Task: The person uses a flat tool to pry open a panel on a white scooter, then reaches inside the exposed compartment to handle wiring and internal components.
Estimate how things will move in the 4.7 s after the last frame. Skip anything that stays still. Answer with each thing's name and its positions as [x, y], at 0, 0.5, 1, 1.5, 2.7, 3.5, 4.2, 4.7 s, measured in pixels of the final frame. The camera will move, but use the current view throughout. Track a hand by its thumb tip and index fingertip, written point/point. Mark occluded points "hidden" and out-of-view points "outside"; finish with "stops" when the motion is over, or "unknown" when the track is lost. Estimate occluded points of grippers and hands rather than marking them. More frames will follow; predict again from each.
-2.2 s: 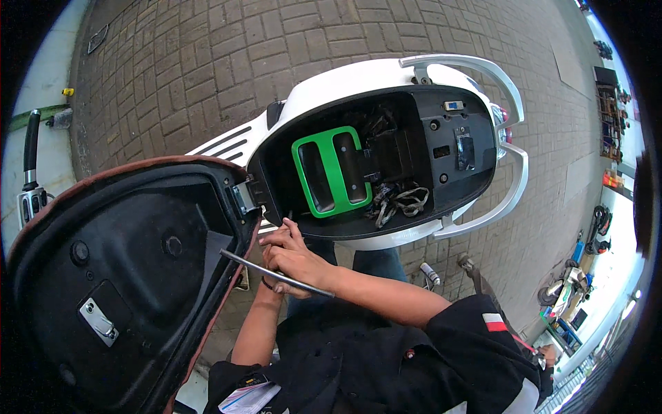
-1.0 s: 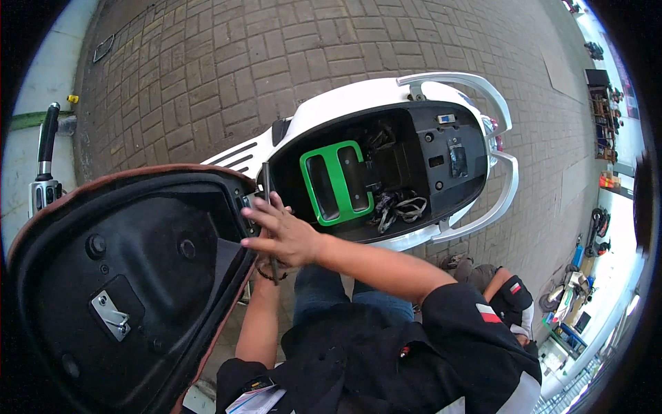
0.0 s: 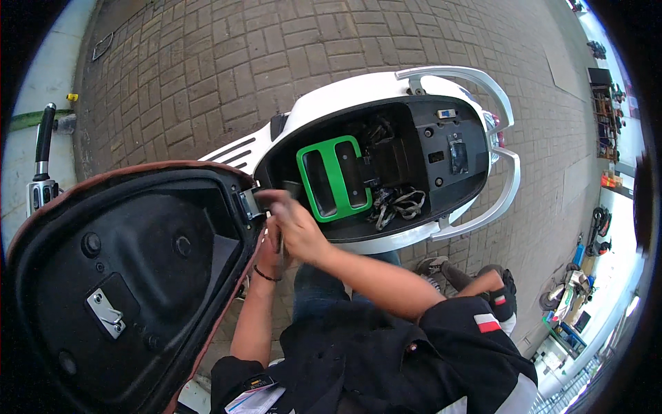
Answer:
metal T-handle wrench: [281, 230] [266, 242] [269, 227] [275, 239] [275, 231] [278, 229] [274, 229] [271, 227]
left hand: [293, 229]/[290, 217] [280, 216]/[280, 207] [270, 216]/[283, 202] [287, 230]/[285, 205] [289, 222]/[286, 208] [280, 214]/[287, 202] [283, 217]/[282, 205] [287, 220]/[282, 205]
right hand: [273, 210]/[260, 201] [285, 233]/[270, 209] [268, 235]/[281, 230] [263, 245]/[255, 217] [272, 240]/[257, 226] [272, 209]/[270, 220] [274, 203]/[273, 214] [270, 201]/[268, 214]

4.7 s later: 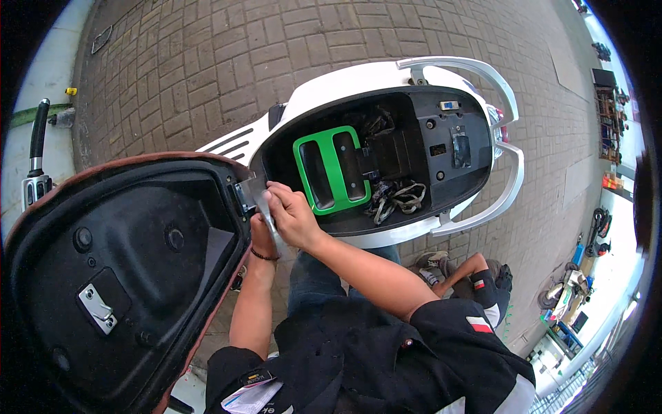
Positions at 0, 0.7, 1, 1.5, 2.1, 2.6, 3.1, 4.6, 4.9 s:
metal T-handle wrench: [267, 219] [268, 226] [268, 224] [247, 275] [307, 301] [321, 275] [322, 287] [311, 259] [306, 263]
left hand: [285, 212]/[280, 197] [283, 209]/[280, 200] [290, 217]/[287, 208] [285, 240]/[281, 233] [308, 314]/[307, 315] [332, 287]/[331, 288] [331, 294]/[331, 295] [329, 281]/[329, 281] [315, 283]/[311, 282]
right hand: [265, 193]/[264, 206] [264, 194]/[263, 208] [264, 195]/[262, 209] [262, 270]/[251, 264] [352, 304]/[348, 297] [308, 199]/[305, 192] [313, 173]/[301, 159] [321, 185]/[311, 174] [373, 209]/[364, 196]

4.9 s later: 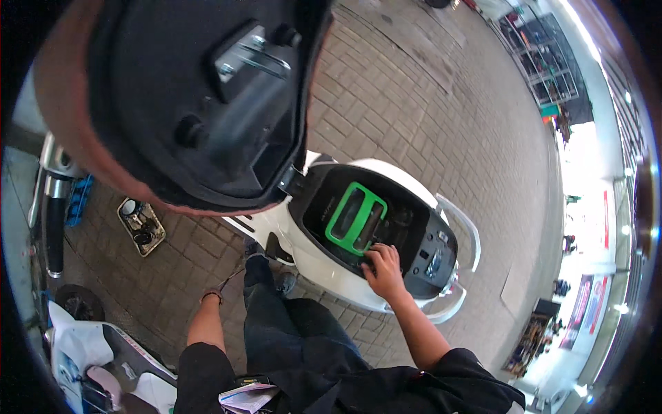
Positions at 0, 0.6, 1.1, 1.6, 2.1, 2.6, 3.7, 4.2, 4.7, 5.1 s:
metal T-handle wrench: [228, 279] [286, 269] hidden hidden hidden hidden hidden hidden hidden hidden
black plastic storage tub: [383, 230] [383, 230] [383, 230] [383, 230] [390, 242] stops
left hand: [221, 301]/[216, 297] [278, 268]/[275, 262] [367, 233]/[347, 212] [358, 236]/[335, 219] [359, 230]/[343, 223] [359, 228]/[344, 220] [319, 232]/[313, 224] [319, 228]/[313, 223] stops
right hand: [365, 266]/[367, 253] [390, 295]/[408, 283] [391, 296]/[406, 289] [403, 295]/[425, 291] [430, 287]/[426, 292] [436, 281]/[429, 290] [408, 276]/[410, 278] stops

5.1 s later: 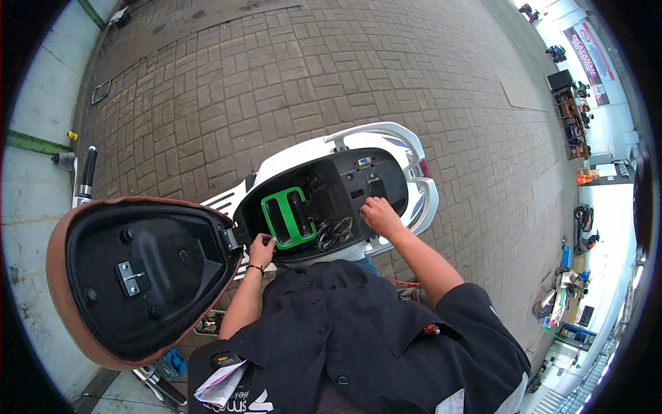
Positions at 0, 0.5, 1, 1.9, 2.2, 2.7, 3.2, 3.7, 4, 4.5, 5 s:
black plastic storage tub: [324, 204] [327, 201] [326, 200] [329, 199] [332, 201] [334, 200] [342, 198] [351, 194] [361, 189] [330, 185] [311, 200]
battery with green handle frame: [289, 217] [289, 217] [289, 217] [289, 217] [289, 217] [289, 215] [287, 216] [290, 216] [292, 215] [267, 225] hidden
left hand: [274, 238]/[270, 238] [274, 232]/[269, 234] [274, 231]/[270, 233] [272, 228]/[267, 228] [274, 224]/[269, 223] [305, 212]/[284, 216] [296, 211]/[282, 216] [295, 212]/[281, 215] [288, 209]/[278, 215] [249, 203]/[247, 207] [240, 216]/[248, 221]
right hand: [365, 216]/[366, 214] [360, 210]/[364, 210] [362, 215]/[361, 211] [363, 213]/[366, 209] [363, 217]/[365, 211] [392, 200]/[406, 192] [397, 182]/[399, 195] [401, 177]/[400, 193] [408, 173]/[402, 184] [437, 150]/[424, 154] [395, 183]/[392, 183]

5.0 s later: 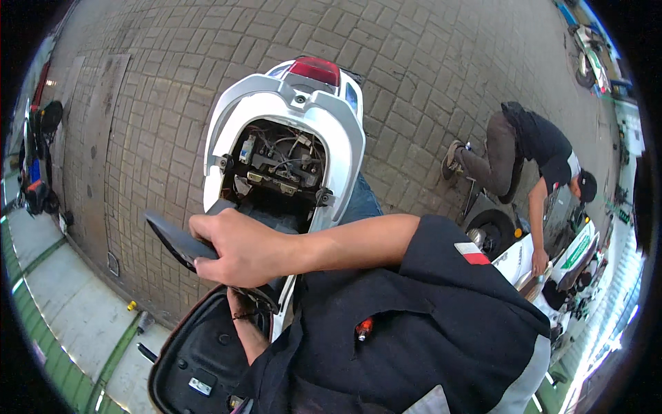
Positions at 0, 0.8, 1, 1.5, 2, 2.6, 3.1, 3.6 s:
black plastic storage tub: [228, 259] [245, 259] [248, 256] [236, 245] [241, 249] stops
left hand: [230, 277]/[241, 269] [246, 285]/[245, 279] [253, 288]/[247, 287] [253, 304]/[253, 300] [342, 262]/[338, 261] [310, 158]/[309, 170] [309, 166]/[312, 177] [305, 177]/[296, 181]
right hand: [203, 265]/[211, 249] [252, 162]/[257, 148] [302, 97]/[302, 83] [306, 111]/[302, 95] [303, 106]/[305, 93] [309, 133]/[302, 125] [320, 142]/[314, 135] [326, 145]/[319, 140]

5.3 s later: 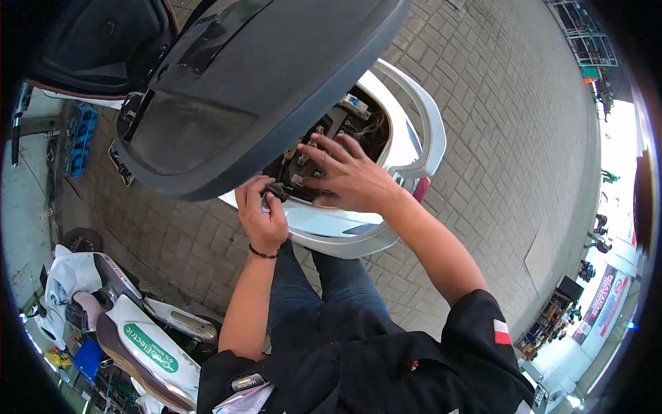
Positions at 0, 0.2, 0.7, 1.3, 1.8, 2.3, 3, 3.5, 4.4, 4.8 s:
left hand: [269, 196]/[271, 181] [272, 192]/[272, 183] [273, 192]/[273, 183] [278, 189]/[274, 183] [319, 97]/[309, 94] [322, 94]/[313, 89] [317, 91]/[303, 80] [316, 92]/[309, 85] [315, 80]/[301, 68] [343, 109]/[354, 100]
right hand: [318, 203]/[305, 183] [311, 201]/[297, 169] [312, 207]/[300, 179] [423, 111]/[436, 91] [409, 106]/[431, 84] [408, 110]/[426, 86] [407, 110]/[423, 88] [407, 111]/[420, 92] [410, 106]/[424, 92] [417, 103]/[434, 99]

